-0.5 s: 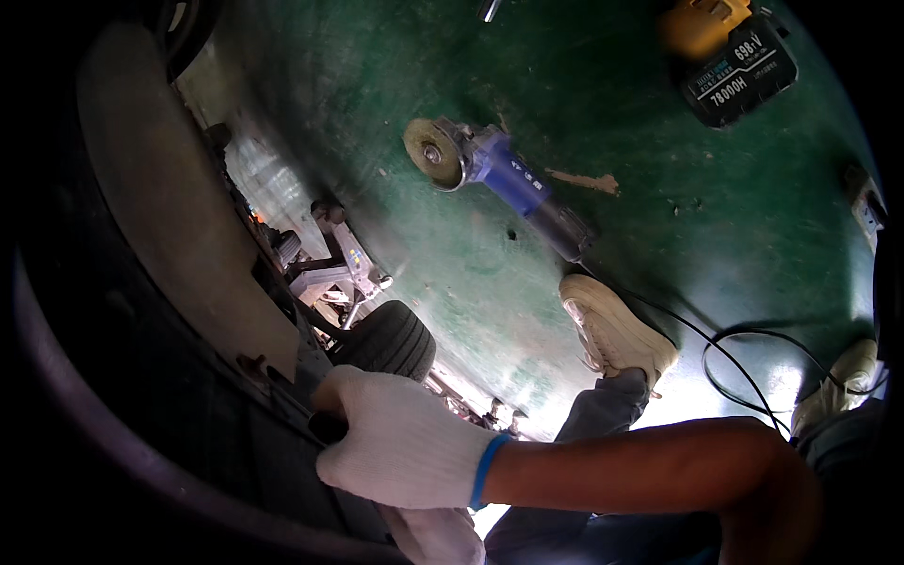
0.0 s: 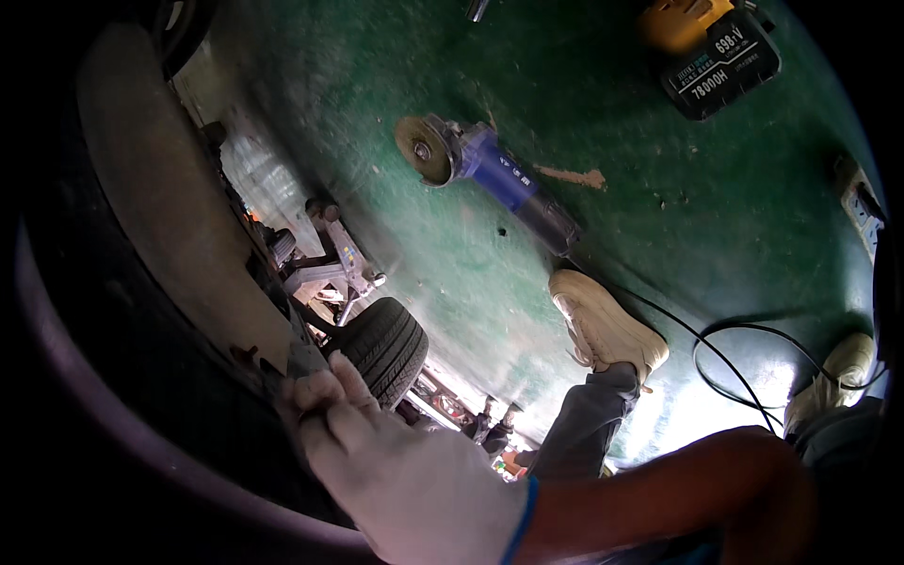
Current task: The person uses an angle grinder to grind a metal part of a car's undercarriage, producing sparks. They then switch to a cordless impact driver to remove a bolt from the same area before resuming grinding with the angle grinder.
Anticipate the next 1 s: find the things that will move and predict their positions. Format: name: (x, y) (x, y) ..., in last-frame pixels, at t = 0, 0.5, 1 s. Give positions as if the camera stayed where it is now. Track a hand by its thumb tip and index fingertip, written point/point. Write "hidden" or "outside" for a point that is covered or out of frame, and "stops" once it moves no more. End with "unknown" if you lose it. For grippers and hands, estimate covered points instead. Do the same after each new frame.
black-handled screwdriver: (305, 411) (311, 403) (420, 344)
left hand: (318, 391)/(294, 384) (306, 366)/(297, 362) (433, 336)/(415, 319)
right hand: (353, 449)/(333, 418) (341, 433)/(329, 404) (439, 371)/(429, 337)

